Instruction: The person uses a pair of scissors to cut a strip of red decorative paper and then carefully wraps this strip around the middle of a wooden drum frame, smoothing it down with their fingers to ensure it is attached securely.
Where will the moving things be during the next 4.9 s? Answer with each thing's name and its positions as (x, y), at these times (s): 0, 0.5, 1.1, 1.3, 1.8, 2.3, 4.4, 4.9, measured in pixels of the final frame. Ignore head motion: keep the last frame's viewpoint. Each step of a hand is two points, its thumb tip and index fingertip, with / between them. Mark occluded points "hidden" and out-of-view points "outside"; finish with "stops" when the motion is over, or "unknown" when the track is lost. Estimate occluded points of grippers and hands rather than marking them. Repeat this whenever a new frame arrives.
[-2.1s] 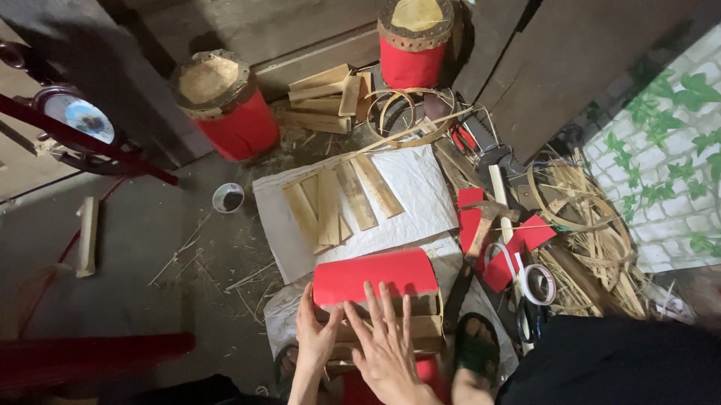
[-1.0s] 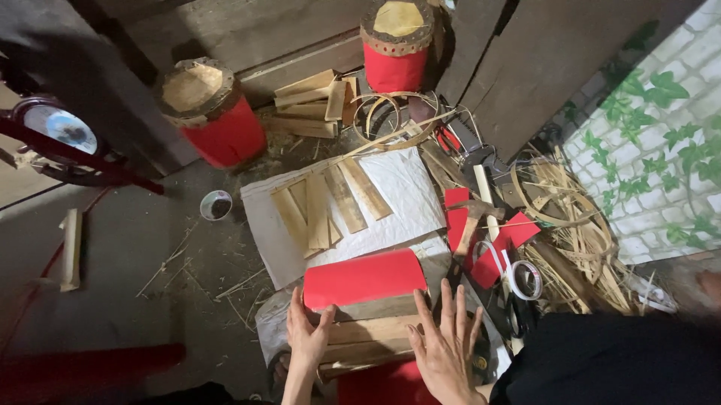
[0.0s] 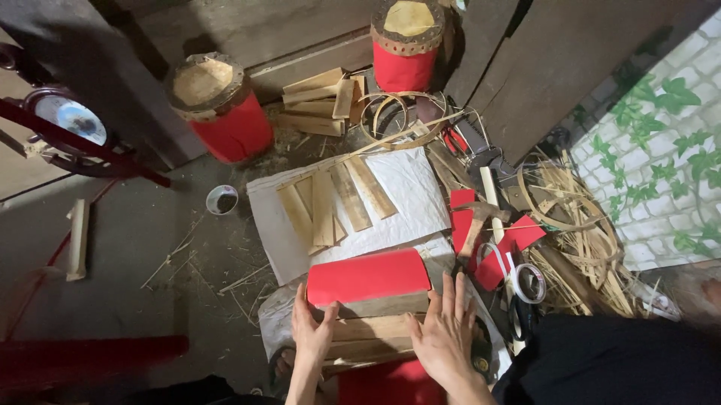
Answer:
wooden drum frame partly covered in red paper: (372, 306) (353, 304) (338, 303) (338, 304) (342, 309) (381, 310) (326, 336) (326, 336)
wide red paper strip: (463, 223) (463, 223) (463, 223) (463, 223) (463, 223) (463, 223) (462, 167) (373, 306)
left hand: (334, 303)/(302, 284) (333, 301)/(304, 283) (322, 303)/(305, 280) (311, 307)/(299, 284) (311, 303)/(298, 286) (296, 296)/(290, 282) (238, 380)/(235, 365) (304, 330)/(310, 330)
right hand: (409, 316)/(432, 295) (396, 311)/(400, 280) (356, 347)/(335, 303) (352, 343)/(336, 301) (387, 301)/(395, 274) (520, 270)/(523, 264) (486, 155)/(484, 145) (439, 294)/(439, 289)

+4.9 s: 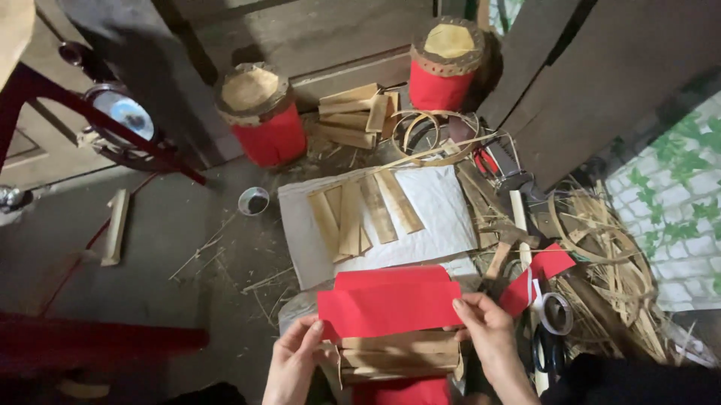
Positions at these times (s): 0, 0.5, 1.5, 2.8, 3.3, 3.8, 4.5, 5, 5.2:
wooden drum frame partly covered in red paper: (397, 341) (397, 341) (397, 341) (360, 286) (389, 283) (414, 277) (420, 270) (418, 275) (416, 277)
left hand: (321, 323)/(327, 324) (328, 316)/(334, 321) (326, 322)/(320, 312) (344, 333)/(330, 300) (352, 330)/(335, 301) (359, 329)/(335, 304) stops
right hand: (457, 305)/(457, 301) (464, 308)/(463, 302) (453, 311)/(455, 301) (443, 313)/(446, 296) (442, 315)/(445, 297) (445, 315)/(455, 296) (450, 305)/(457, 293) (447, 317)/(452, 322) (447, 330)/(452, 333)

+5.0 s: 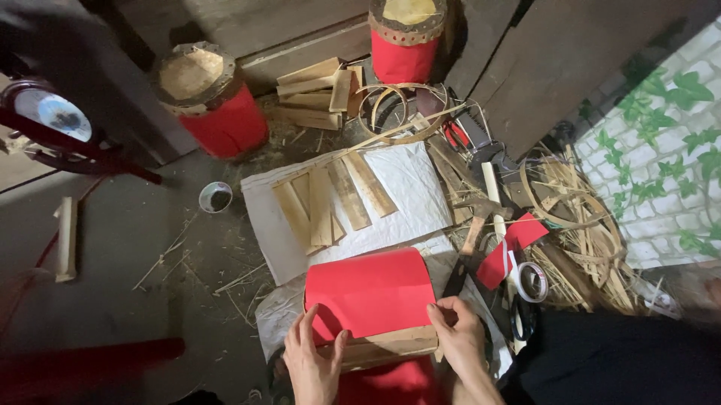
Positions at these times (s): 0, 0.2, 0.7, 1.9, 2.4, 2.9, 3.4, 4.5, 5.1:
left hand: (345, 330)/(318, 307) (344, 333)/(317, 308) (349, 333)/(315, 309) (345, 336)/(313, 313) (387, 335)/(345, 302) (382, 334)/(343, 300) (405, 336)/(376, 295) (422, 326)/(417, 290) (403, 329)/(371, 292)
right hand: (431, 308)/(436, 312) (433, 320)/(438, 323) (433, 324)/(438, 325) (432, 313)/(439, 319) (434, 314)/(439, 320) (431, 312)/(436, 319) (432, 312)/(436, 307) (424, 289)/(432, 283) (430, 288)/(432, 283)

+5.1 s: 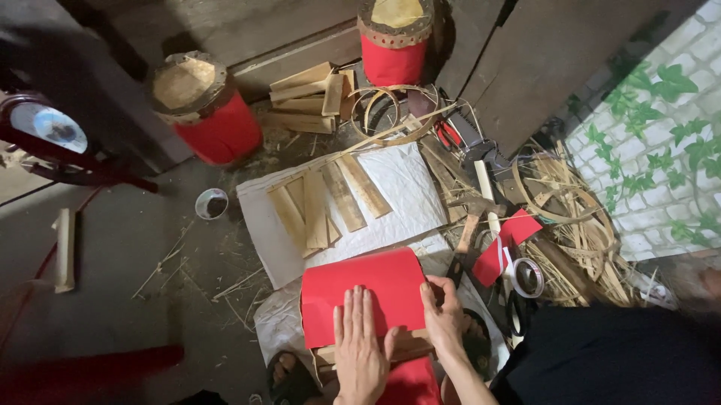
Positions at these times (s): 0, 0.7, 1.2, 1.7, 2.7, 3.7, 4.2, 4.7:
left hand: (399, 327)/(366, 291) (368, 325)/(322, 300) (330, 326)/(319, 299) (320, 307)/(302, 304) (323, 301)/(317, 300) (337, 299)/(310, 294) (317, 298)/(317, 297) (311, 297)/(316, 306)
right hand: (426, 286)/(428, 282) (427, 288)/(429, 282) (406, 290)/(421, 270) (408, 291)/(425, 271) (324, 350)/(326, 312) (367, 332)/(381, 290) (400, 323)/(418, 284) (338, 337)/(344, 295)

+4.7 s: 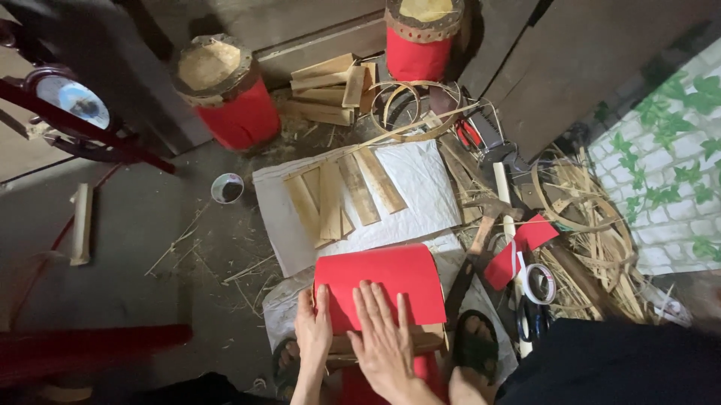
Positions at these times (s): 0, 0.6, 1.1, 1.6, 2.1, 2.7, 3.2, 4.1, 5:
left hand: (321, 287)/(325, 296) (316, 287)/(317, 278) (316, 287)/(317, 278) (305, 285)/(312, 282) (314, 290)/(315, 274) (314, 303)/(299, 288) (335, 315)/(318, 300) (323, 327)/(317, 316) (309, 336)/(317, 320)
right hand: (347, 329)/(356, 287) (370, 326)/(393, 282) (341, 330)/(354, 284) (401, 319)/(417, 280) (441, 280)/(440, 281) (435, 286)/(450, 271) (419, 302)/(429, 287) (426, 299)/(452, 289) (425, 298)/(435, 288)

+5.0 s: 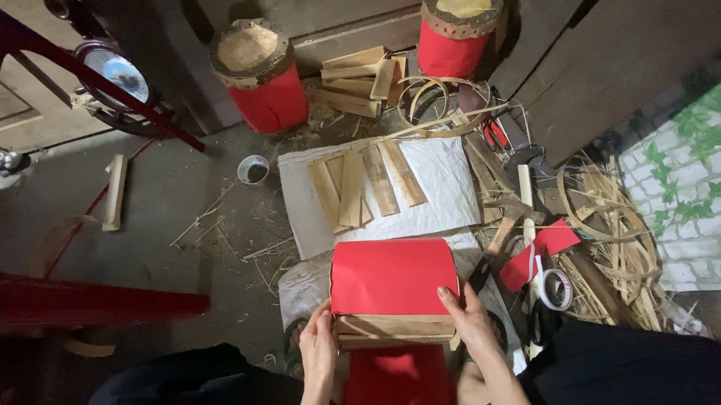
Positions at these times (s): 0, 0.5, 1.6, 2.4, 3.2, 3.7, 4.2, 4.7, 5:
left hand: (325, 314)/(333, 300) (333, 314)/(333, 302) (371, 341)/(334, 311) (367, 334)/(338, 299) (344, 298)/(342, 286) (436, 325)/(423, 270) (441, 341)/(429, 279) (438, 342)/(443, 291) (439, 339)/(445, 290)
right hand: (441, 288)/(451, 280) (442, 288)/(465, 283) (440, 287)/(460, 282) (444, 288)/(465, 283) (448, 297)/(454, 288) (463, 287)/(461, 284) (470, 289)/(469, 287) (454, 316)/(459, 301) (456, 313)/(458, 304)

